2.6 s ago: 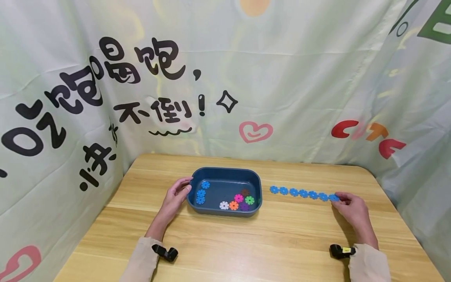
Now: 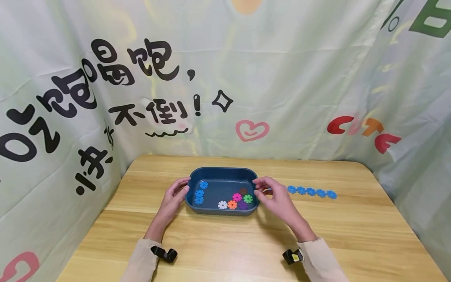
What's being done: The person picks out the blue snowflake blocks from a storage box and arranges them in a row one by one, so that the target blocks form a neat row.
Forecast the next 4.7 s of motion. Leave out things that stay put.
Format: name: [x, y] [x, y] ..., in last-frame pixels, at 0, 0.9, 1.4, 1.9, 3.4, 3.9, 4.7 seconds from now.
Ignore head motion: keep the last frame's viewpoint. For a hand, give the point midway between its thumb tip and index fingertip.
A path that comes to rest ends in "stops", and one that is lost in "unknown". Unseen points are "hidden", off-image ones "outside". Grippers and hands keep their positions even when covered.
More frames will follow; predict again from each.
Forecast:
blue snowflake block: [203, 185] [203, 185] [203, 185] [203, 185] [207, 190] [209, 184] [219, 183]
right hand: [258, 188] [221, 184] [212, 183] [208, 185] [210, 190] [211, 183] [221, 185]

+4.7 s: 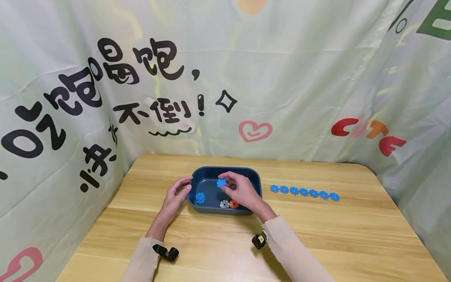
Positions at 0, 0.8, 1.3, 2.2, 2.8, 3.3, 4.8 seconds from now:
blue snowflake block: [222, 183] [238, 185] [249, 184] [270, 181] [290, 178] [307, 178] [347, 196]
right hand: [223, 185] [241, 187] [251, 186] [274, 182] [293, 178] [311, 178] [352, 196]

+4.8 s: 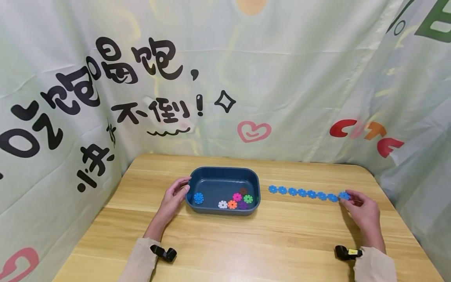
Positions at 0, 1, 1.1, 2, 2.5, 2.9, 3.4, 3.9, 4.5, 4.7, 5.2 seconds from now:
right hand: [350, 197] [351, 198] [352, 197] [324, 181] [302, 180] [283, 183] [266, 188] [244, 191] [224, 189] [217, 189] [204, 193]

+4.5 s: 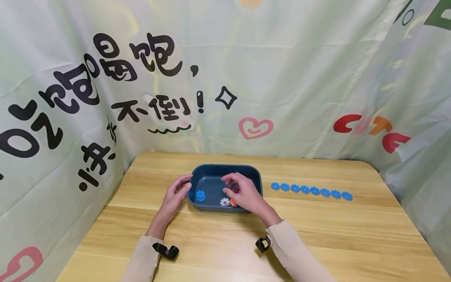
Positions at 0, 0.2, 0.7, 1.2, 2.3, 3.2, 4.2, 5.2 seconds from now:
blue snowflake block: [200, 195] [200, 195] [200, 195] [200, 194] [207, 184] [220, 183] [248, 184] [281, 178]
right hand: [226, 187] [219, 187] [206, 190] [203, 194] [208, 183] [223, 185] [251, 185] [285, 179]

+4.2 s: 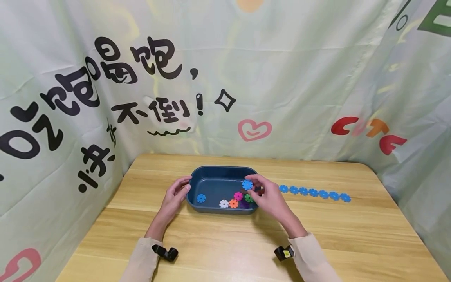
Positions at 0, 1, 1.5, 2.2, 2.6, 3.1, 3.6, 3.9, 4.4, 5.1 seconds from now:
blue snowflake block: [247, 185] [279, 179] [297, 178] [318, 179] [331, 181] [346, 186] [357, 193] [360, 198] [358, 199] [355, 199]
right hand: [250, 187] [283, 180] [300, 179] [323, 179] [337, 181] [351, 186] [361, 194] [365, 198] stops

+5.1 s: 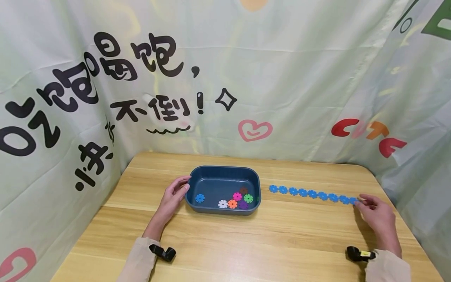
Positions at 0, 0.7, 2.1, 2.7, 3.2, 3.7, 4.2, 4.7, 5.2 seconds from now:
right hand: [365, 199] [350, 183] [274, 182] [249, 190] [233, 189] [217, 191] [210, 194] [205, 198] [202, 199]

